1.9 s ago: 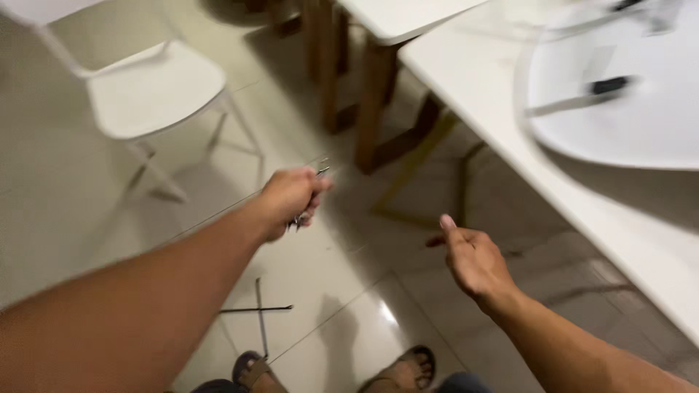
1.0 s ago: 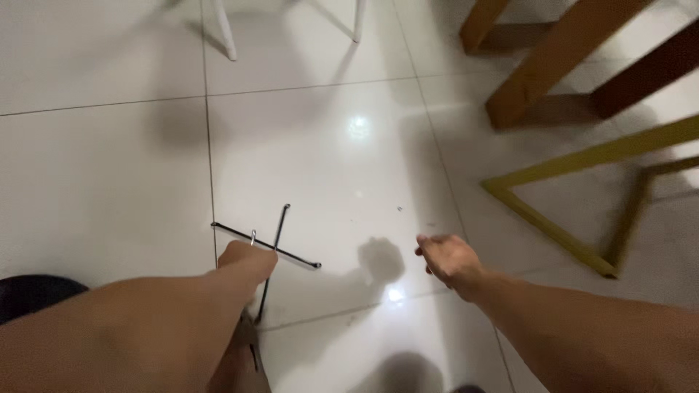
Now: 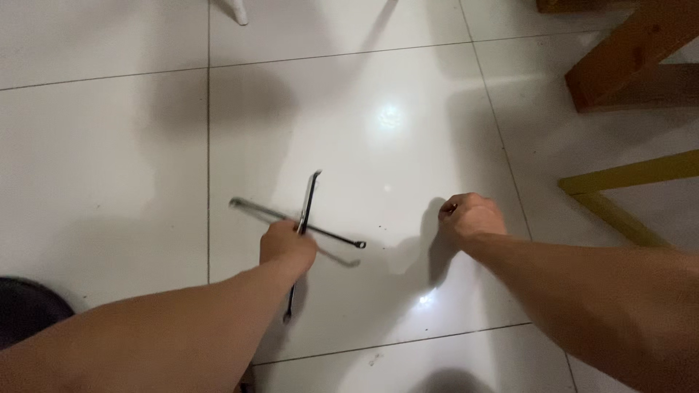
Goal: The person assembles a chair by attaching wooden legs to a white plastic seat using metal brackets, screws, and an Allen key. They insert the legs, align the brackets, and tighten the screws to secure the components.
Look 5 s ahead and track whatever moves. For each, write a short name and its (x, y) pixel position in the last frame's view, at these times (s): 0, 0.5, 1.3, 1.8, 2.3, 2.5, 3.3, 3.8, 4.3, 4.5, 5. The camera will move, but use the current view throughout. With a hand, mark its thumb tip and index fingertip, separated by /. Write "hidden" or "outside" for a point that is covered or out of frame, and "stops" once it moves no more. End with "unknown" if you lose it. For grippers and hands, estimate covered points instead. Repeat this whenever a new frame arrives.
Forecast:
black metal cross brace: (304, 225) (348, 187) (553, 118) hidden hidden hidden hidden hidden hidden hidden hidden
small silver wrench: (300, 224) (340, 186) (492, 112) hidden hidden hidden hidden hidden hidden hidden hidden
left hand: (308, 237)/(307, 238) (350, 199)/(349, 206) (515, 137)/(501, 152) unknown
right hand: (445, 218)/(446, 214) (448, 233)/(456, 235) (649, 160)/(651, 178) unknown

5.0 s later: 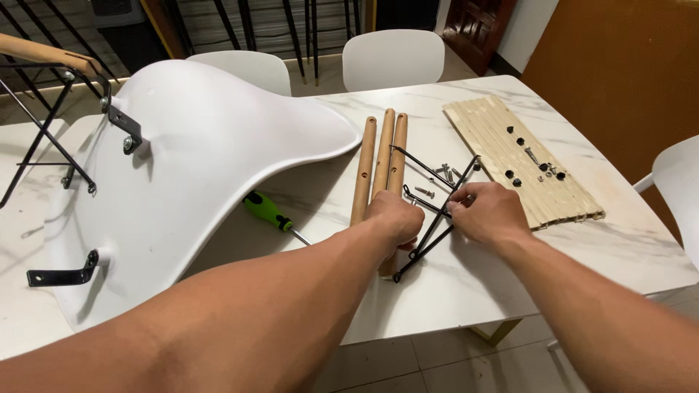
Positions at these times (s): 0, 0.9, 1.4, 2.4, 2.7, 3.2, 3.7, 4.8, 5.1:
black metal cross brace: (441, 212) (458, 227) (458, 227) (458, 227) hidden hidden hidden hidden hidden
small silver wrench: (413, 204) (405, 221) (406, 237) (399, 246) hidden hidden hidden hidden hidden
silver Allen key: hidden hidden hidden hidden hidden (155, 52) (116, 28) (202, 18) (189, 22)
white plastic chair seat: (180, 175) (180, 175) (180, 175) (180, 175) (212, 202) (196, 191) (172, 176) (210, 180) (183, 180)
wooden leg with black braces attached: (46, 53) (46, 53) (46, 53) (46, 53) (42, 54) (9, 51) outside outside outside
left hand: (412, 212)/(410, 221) (381, 208)/(390, 217) (352, 234)/(357, 246) outside (15, 109)/(40, 115) (57, 125)/(87, 119) outside (32, 12)/(49, 29) outside
right hand: (451, 208)/(451, 209) (401, 217)/(410, 208) (404, 230)/(409, 225) (402, 189)/(406, 186) (270, 88)/(281, 93) (147, 57)/(161, 74) (119, 33)/(134, 53) (199, 24)/(196, 39) (184, 29)/(184, 44)

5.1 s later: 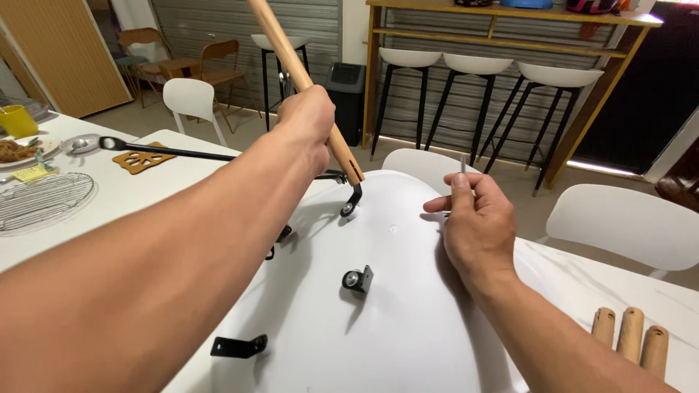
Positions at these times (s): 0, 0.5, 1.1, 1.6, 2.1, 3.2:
silver Allen key: (463, 167) (442, 176) (413, 191) (395, 193) (381, 193) (480, 247)
white plastic chair seat: (371, 295) (377, 299) (361, 301) (346, 298) (334, 296) (359, 304)
wooden leg with black braces attached: (306, 87) (321, 86) (314, 88) (318, 85) (319, 88) (324, 100)
left hand: (322, 103)/(321, 104) (339, 102)/(343, 98) (322, 108)/(323, 87) (329, 121)/(330, 119) (340, 158)/(331, 160) (351, 127)/(332, 157)
right hand: (458, 175)/(444, 181) (438, 190)/(427, 196) (408, 211)/(401, 214) (394, 210)/(387, 215) (389, 205)/(382, 217) (502, 255)/(496, 260)

